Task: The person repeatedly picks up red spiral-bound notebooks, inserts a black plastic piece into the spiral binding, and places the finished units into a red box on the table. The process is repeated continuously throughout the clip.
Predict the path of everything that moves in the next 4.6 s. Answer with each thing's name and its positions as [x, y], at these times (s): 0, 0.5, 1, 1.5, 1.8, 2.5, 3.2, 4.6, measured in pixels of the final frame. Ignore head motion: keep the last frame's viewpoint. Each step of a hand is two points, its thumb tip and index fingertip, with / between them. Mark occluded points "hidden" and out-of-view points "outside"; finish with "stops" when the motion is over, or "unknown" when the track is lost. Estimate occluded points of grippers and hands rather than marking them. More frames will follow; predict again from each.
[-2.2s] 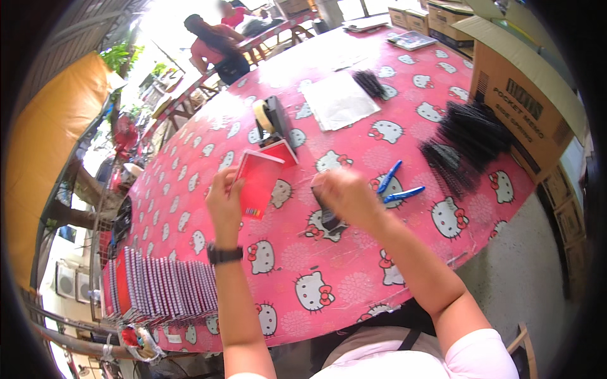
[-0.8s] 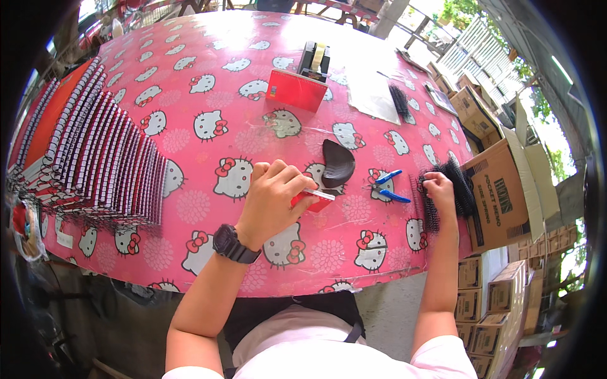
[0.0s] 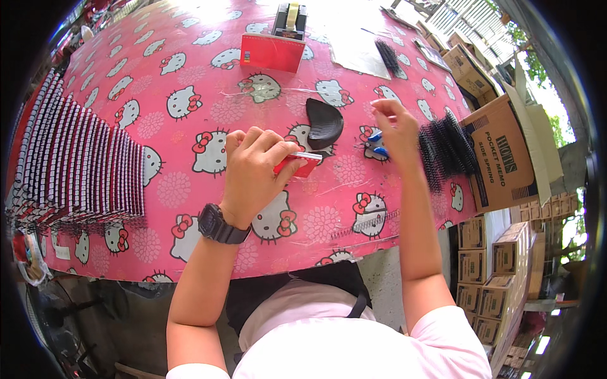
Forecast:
red pocket notebook: [286, 163] [283, 164] [272, 168] [273, 167] [249, 161] [258, 166] [277, 174] [289, 169]
curved black rubber pad: [323, 124] [323, 124] [323, 124] [323, 124] [323, 124] [304, 132] [329, 153] [298, 137]
black spiral binding coil: [365, 226] [360, 174] [346, 166] [342, 168] [332, 178] [332, 181] [334, 186] [303, 163]
left hand: [300, 161]/[294, 150] [299, 166]/[294, 155] [304, 170]/[297, 160] [302, 166]/[296, 158] [317, 178]/[317, 159] [314, 184]/[306, 170] [300, 181]/[299, 154] [277, 159]/[271, 150]
right hand: [366, 118]/[368, 110] [356, 168]/[349, 157] [341, 166]/[334, 159] [329, 176]/[320, 151] [320, 171]/[313, 143] [309, 156]/[303, 113] [343, 155]/[331, 150] [310, 139]/[301, 135]

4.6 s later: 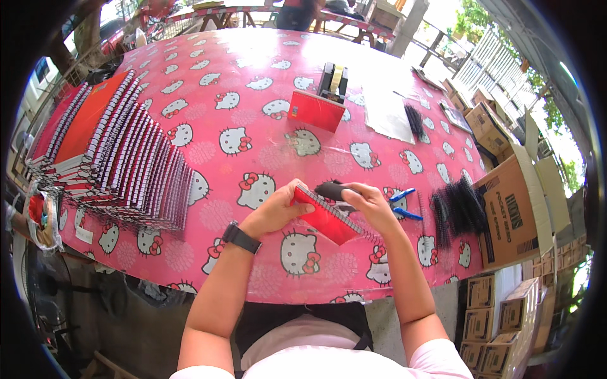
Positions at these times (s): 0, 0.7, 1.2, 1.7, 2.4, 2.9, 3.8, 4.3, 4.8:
red pocket notebook: [324, 217] [323, 214] [317, 228] [318, 235] [313, 229] [89, 114] stops
red pocket notebook: [316, 112] [316, 112] [316, 112] [316, 112] [316, 112] [316, 112] [315, 113] [284, 200] [291, 216]
curved black rubber pad: [333, 191] [343, 184] stops
black spiral binding coil: [337, 214] [341, 206] [330, 213] [332, 222] [328, 212] [109, 115] stops
left hand: [313, 207]/[308, 198] [307, 189]/[305, 182] [301, 197]/[300, 189] [306, 202]/[303, 195] [303, 205]/[297, 189] [59, 138]/[44, 131] [302, 110]/[307, 91] [259, 199]/[263, 187] [283, 209]/[276, 189]
right hand: [343, 195]/[335, 190] [319, 197]/[323, 177] [310, 202]/[315, 190] [321, 201]/[318, 197] [325, 197]/[326, 178] [326, 184]/[326, 180] [301, 201]/[302, 200] [301, 204]/[308, 190] [300, 215]/[306, 196]

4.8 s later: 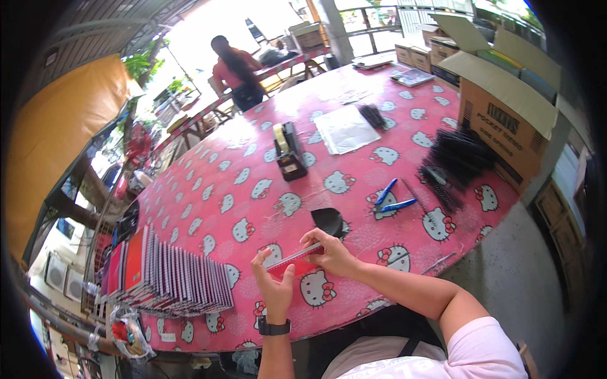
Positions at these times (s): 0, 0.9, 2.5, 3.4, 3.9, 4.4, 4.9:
red pocket notebook: [294, 264] [272, 243] [292, 247] [289, 247] [299, 250] [315, 246] [317, 239]
black spiral binding coil: [414, 195] hidden [340, 238] [345, 239] [328, 249] [333, 242] [325, 237]
left hand: [287, 263]/[271, 252] [282, 234]/[284, 225] [318, 243]/[309, 235] [306, 247]/[295, 241] [313, 253]/[293, 223] [312, 246]/[294, 235] [298, 239]/[295, 227]
right hand: [307, 259]/[303, 244] [353, 191]/[349, 187] [322, 230]/[317, 219] [331, 219]/[325, 224] [323, 233]/[327, 233] [322, 231]/[322, 226] [321, 221]/[321, 221]

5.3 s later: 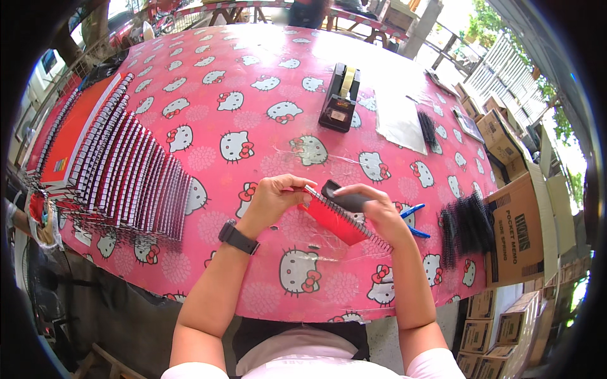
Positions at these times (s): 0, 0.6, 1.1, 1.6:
red pocket notebook: [333, 217] [337, 220] [351, 244] [307, 256]
curved black rubber pad: [345, 198] [393, 226] stops
black spiral binding coil: [349, 219] [356, 214] [371, 227] [333, 247]
left hand: [307, 199]/[312, 187] [328, 206]/[331, 196] [339, 220]/[336, 212] [302, 222]/[287, 195]
right hand: [349, 205]/[339, 193] [340, 216]/[346, 196] [347, 227]/[355, 215] [316, 222]/[314, 210]

